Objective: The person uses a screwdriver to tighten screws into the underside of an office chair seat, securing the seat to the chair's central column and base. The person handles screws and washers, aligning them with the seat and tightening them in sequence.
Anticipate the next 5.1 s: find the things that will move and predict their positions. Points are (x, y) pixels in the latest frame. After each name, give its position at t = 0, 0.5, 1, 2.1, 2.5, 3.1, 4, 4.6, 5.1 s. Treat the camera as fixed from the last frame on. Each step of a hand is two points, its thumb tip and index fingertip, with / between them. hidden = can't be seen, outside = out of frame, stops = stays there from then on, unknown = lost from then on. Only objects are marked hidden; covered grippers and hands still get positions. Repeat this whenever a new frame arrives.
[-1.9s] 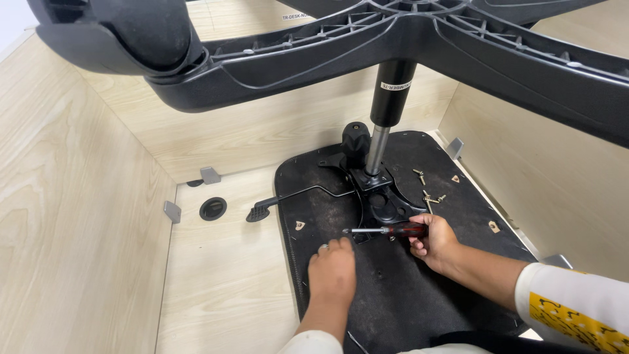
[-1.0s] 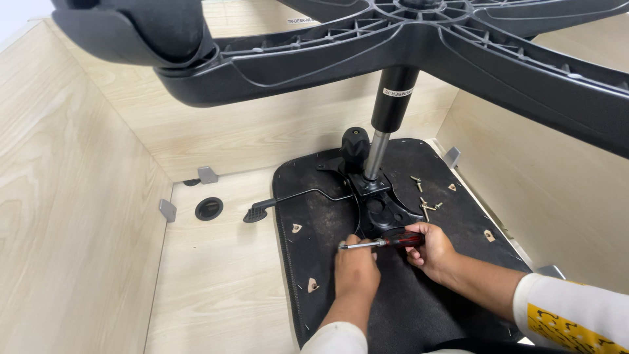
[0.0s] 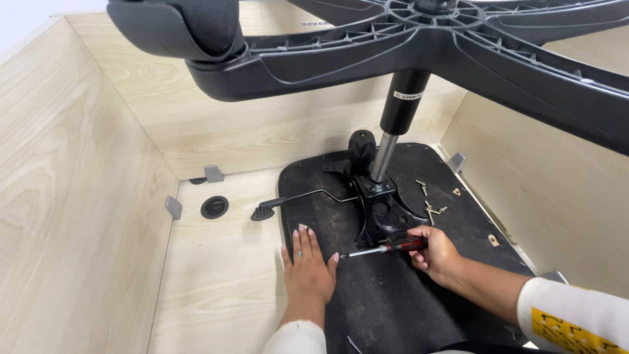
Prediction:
screwdriver with red and black handle: (388, 247) (376, 253) (354, 266) (343, 334) (350, 332) (332, 341) (342, 338) (335, 335) (336, 330)
left hand: (338, 253)/(310, 229) (339, 311)/(325, 276) outside/(320, 300) outside/(332, 340) outside/(331, 345) outside/(328, 350) outside/(332, 349) outside/(330, 350) outside/(331, 347)
right hand: (413, 230)/(416, 241) (403, 230)/(404, 242) (365, 234)/(367, 239) (339, 353)/(339, 332) outside/(337, 347) outside/(312, 350) outside/(327, 342) outside/(319, 351) outside/(323, 344)

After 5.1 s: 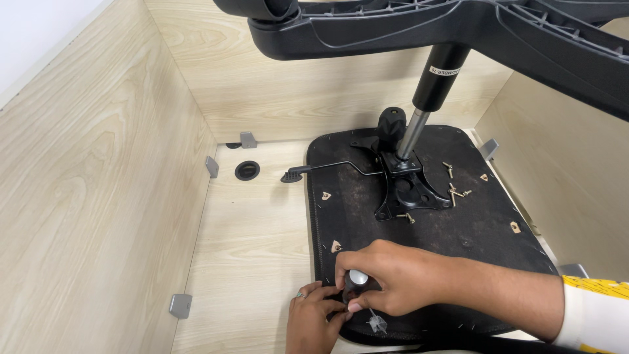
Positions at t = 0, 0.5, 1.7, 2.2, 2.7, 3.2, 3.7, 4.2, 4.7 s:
screwdriver with red and black handle: (354, 288) (353, 290) (349, 277) (354, 284) (347, 281) (353, 287) (348, 287) (348, 281) (349, 275)
left hand: (349, 317)/(346, 308) (350, 321)/(348, 311) (357, 306)/(357, 300) (364, 299)/(355, 271) (368, 289)/(352, 280) (363, 291)/(352, 273) (366, 291)/(354, 279) (368, 294)/(358, 275) (367, 288)/(351, 265)
right hand: (353, 313)/(344, 290) (353, 315)/(344, 293) (344, 295)/(347, 276) (363, 288)/(352, 280) (342, 287)/(354, 262) (354, 314)/(349, 281) (355, 294)/(344, 286) (355, 294)/(343, 275) (348, 277)/(361, 259)

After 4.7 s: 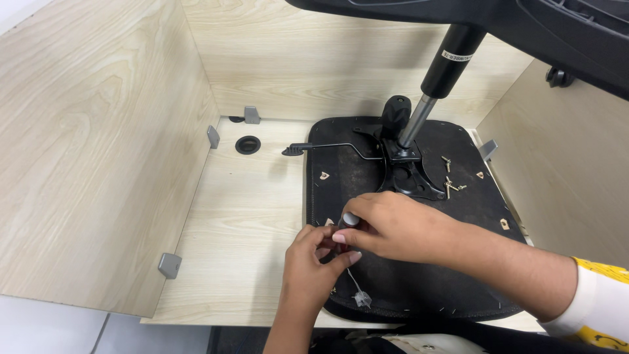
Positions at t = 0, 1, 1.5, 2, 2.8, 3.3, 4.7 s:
left hand: (358, 256)/(345, 235) (360, 249)/(345, 226) (357, 249)/(342, 226) (354, 239)/(335, 217) (358, 246)/(345, 212) (355, 247)/(338, 207) (355, 246)/(346, 220)
right hand: (341, 239)/(356, 227) (338, 238)/(322, 211) (356, 230)/(331, 218) (353, 225)/(333, 212) (354, 235)/(329, 223) (354, 234)/(330, 226) (358, 226)/(336, 218)

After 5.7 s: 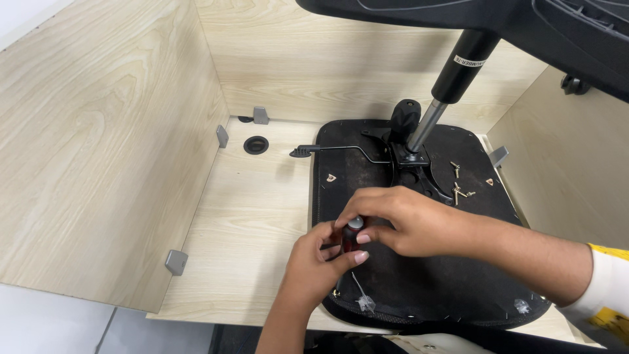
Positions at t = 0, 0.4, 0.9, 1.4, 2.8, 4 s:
left hand: (368, 257)/(357, 231) (371, 259)/(357, 236) (365, 257)/(346, 234) (367, 262)/(350, 235) (362, 256)/(348, 230) (339, 300)/(336, 286)
right hand: (359, 241)/(338, 225) (358, 243)/(345, 222) (355, 239)/(347, 217) (352, 243)/(339, 219) (361, 242)/(337, 226) (357, 234)/(354, 225)

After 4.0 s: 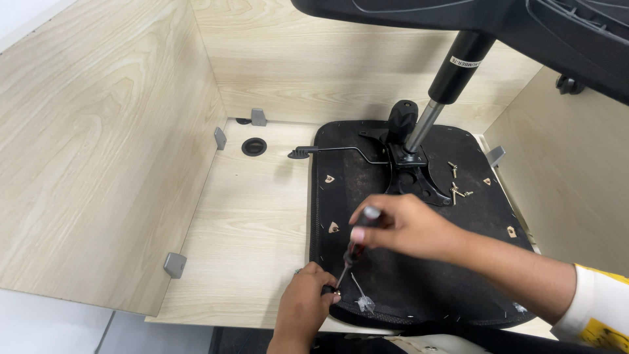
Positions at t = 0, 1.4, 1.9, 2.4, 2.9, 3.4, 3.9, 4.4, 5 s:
screwdriver with red and black handle: (354, 250) (403, 233) stops
right hand: (354, 235)/(352, 226) (426, 219)/(418, 234) stops

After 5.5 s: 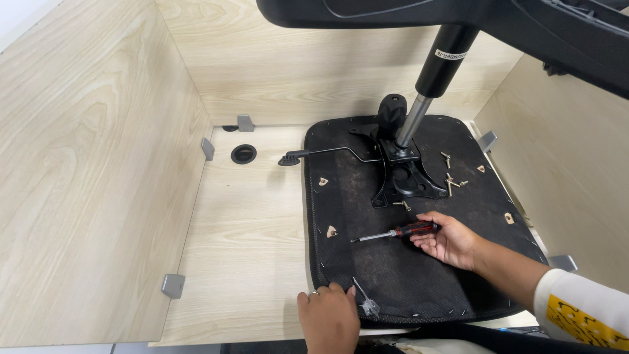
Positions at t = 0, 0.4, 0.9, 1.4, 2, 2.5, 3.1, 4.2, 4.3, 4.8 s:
left hand: (350, 293)/(337, 305) (342, 291)/(335, 299) (338, 301)/(339, 297) (342, 301)/(337, 297) (347, 296)/(336, 305) (348, 300)/(334, 297) (342, 311)/(333, 291) (352, 298)/(332, 302) (345, 302)/(335, 294) (349, 296)/(333, 296)

